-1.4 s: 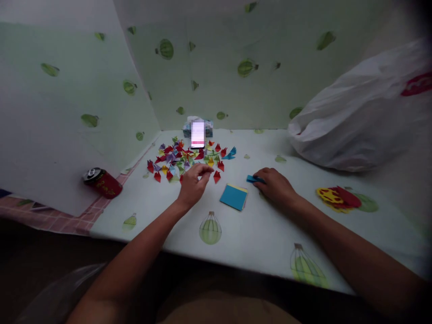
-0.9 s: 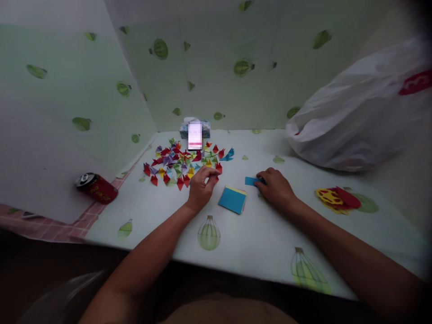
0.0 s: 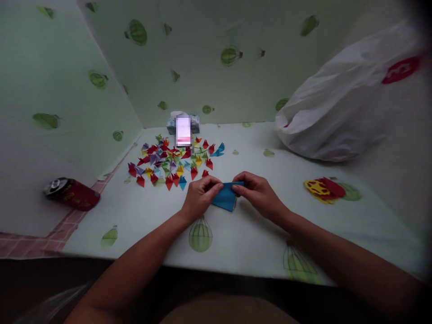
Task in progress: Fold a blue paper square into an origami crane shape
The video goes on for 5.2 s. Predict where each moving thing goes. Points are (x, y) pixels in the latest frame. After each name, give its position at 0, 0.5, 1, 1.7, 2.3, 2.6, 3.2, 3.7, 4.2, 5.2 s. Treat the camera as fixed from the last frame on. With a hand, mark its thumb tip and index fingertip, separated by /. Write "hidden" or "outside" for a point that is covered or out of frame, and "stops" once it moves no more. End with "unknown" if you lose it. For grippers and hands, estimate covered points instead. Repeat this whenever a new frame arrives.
small folded blue paper: (231, 185) (228, 187) (227, 188) (227, 191) (225, 194) (225, 195) (224, 196) (225, 194) stops
left hand: (222, 184)/(221, 188) (222, 183)/(218, 187) (222, 183)/(218, 187) (225, 186)/(220, 192) (227, 190)/(223, 195) (229, 191)/(223, 192) (224, 190)/(222, 188) stops

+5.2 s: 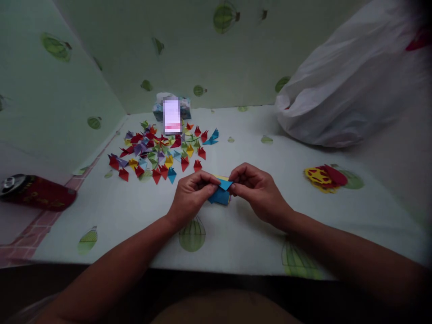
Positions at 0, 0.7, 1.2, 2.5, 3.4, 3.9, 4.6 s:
left hand: (218, 186)/(218, 184) (217, 185)/(218, 185) (220, 185)/(216, 178) (227, 188)/(220, 190) (220, 187)/(217, 184) (222, 189)/(219, 185) (221, 183)/(219, 181)
right hand: (226, 187)/(231, 183) (231, 188)/(230, 189) (227, 182)/(225, 182) (223, 186)/(228, 191) (231, 189)/(226, 187) (228, 190)/(225, 189) (230, 190)/(224, 194)

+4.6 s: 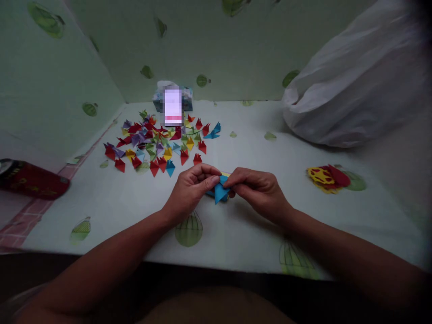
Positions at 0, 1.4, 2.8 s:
left hand: (222, 178)/(220, 176) (222, 176)/(217, 182) (222, 182)/(219, 186)
right hand: (230, 186)/(224, 190) (226, 176)/(227, 189) (223, 184)/(230, 197)

